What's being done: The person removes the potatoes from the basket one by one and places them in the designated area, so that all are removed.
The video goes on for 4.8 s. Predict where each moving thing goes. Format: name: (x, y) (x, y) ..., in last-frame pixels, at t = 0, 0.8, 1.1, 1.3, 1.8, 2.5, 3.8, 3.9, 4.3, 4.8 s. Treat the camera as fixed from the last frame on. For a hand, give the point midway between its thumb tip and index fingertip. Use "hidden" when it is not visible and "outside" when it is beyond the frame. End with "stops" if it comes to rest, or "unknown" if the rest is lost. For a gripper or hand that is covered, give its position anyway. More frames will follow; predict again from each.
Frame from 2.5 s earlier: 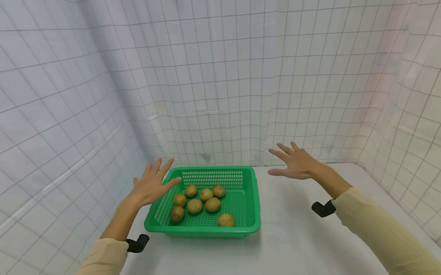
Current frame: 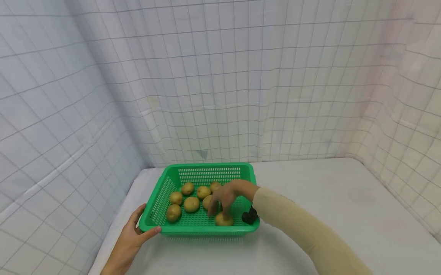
yellow-brown potato: (224, 220) (226, 217) (226, 213) (226, 209) (236, 195) (256, 181) (279, 181) stops
right hand: (209, 218) (218, 219) (218, 215) (218, 211) (227, 197) (248, 183) (270, 180) stops

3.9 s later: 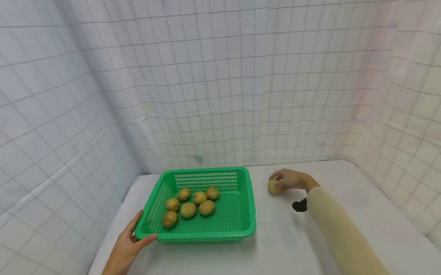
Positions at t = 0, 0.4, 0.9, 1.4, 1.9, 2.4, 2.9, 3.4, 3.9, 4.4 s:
right hand: (265, 185) (265, 185) (265, 183) (266, 179) (261, 175) (257, 175) (247, 174) (235, 175) (220, 179) (206, 185)

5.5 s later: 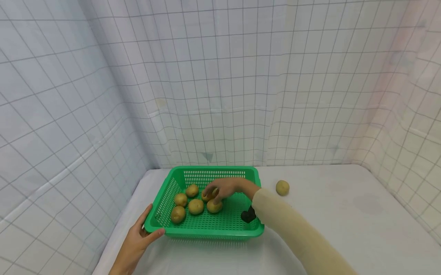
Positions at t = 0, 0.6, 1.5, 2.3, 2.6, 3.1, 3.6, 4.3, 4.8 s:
yellow-brown potato: (214, 206) (216, 207) (219, 205) (224, 194) (230, 190) (239, 183) (252, 176) (270, 172) (286, 176)
right hand: (201, 200) (203, 207) (208, 206) (214, 195) (219, 190) (228, 184) (241, 176) (259, 171) (276, 174)

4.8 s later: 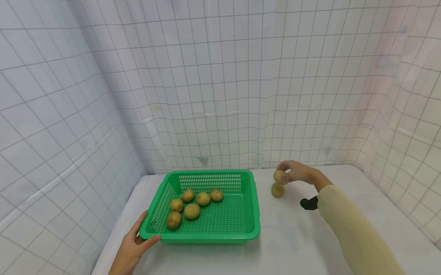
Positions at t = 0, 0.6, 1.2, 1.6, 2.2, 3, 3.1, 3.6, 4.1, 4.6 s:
yellow-brown potato: (280, 177) (293, 185) (295, 189) stops
right hand: (271, 176) (283, 183) (285, 187) (288, 185) (282, 178) (265, 175) (262, 173) (254, 171) (247, 169) (234, 170)

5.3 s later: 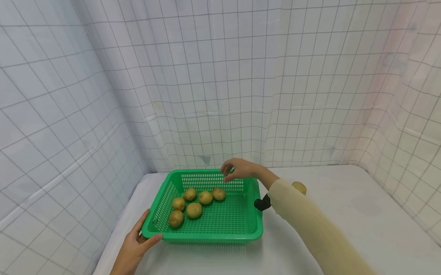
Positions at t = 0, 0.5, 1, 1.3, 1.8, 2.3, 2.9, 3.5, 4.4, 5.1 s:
yellow-brown potato: (218, 194) (218, 194) (218, 194) (220, 197) (220, 198) (222, 191) (225, 186) (234, 181) (258, 172) (288, 174)
right hand: (215, 177) (209, 185) (208, 189) (208, 193) (210, 198) (211, 191) (214, 186) (224, 180) (247, 172) (277, 172)

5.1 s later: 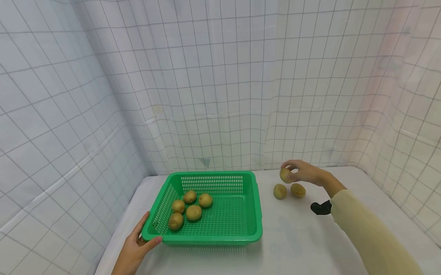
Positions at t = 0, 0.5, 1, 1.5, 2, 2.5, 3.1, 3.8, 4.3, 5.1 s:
yellow-brown potato: (286, 175) (301, 179) (313, 187) (315, 192) (315, 191) (315, 191) (315, 191) (315, 191) (315, 191) hidden
right hand: (276, 174) (291, 178) (302, 184) (305, 189) (308, 188) (308, 182) (294, 178) (282, 174) (269, 173) (245, 174)

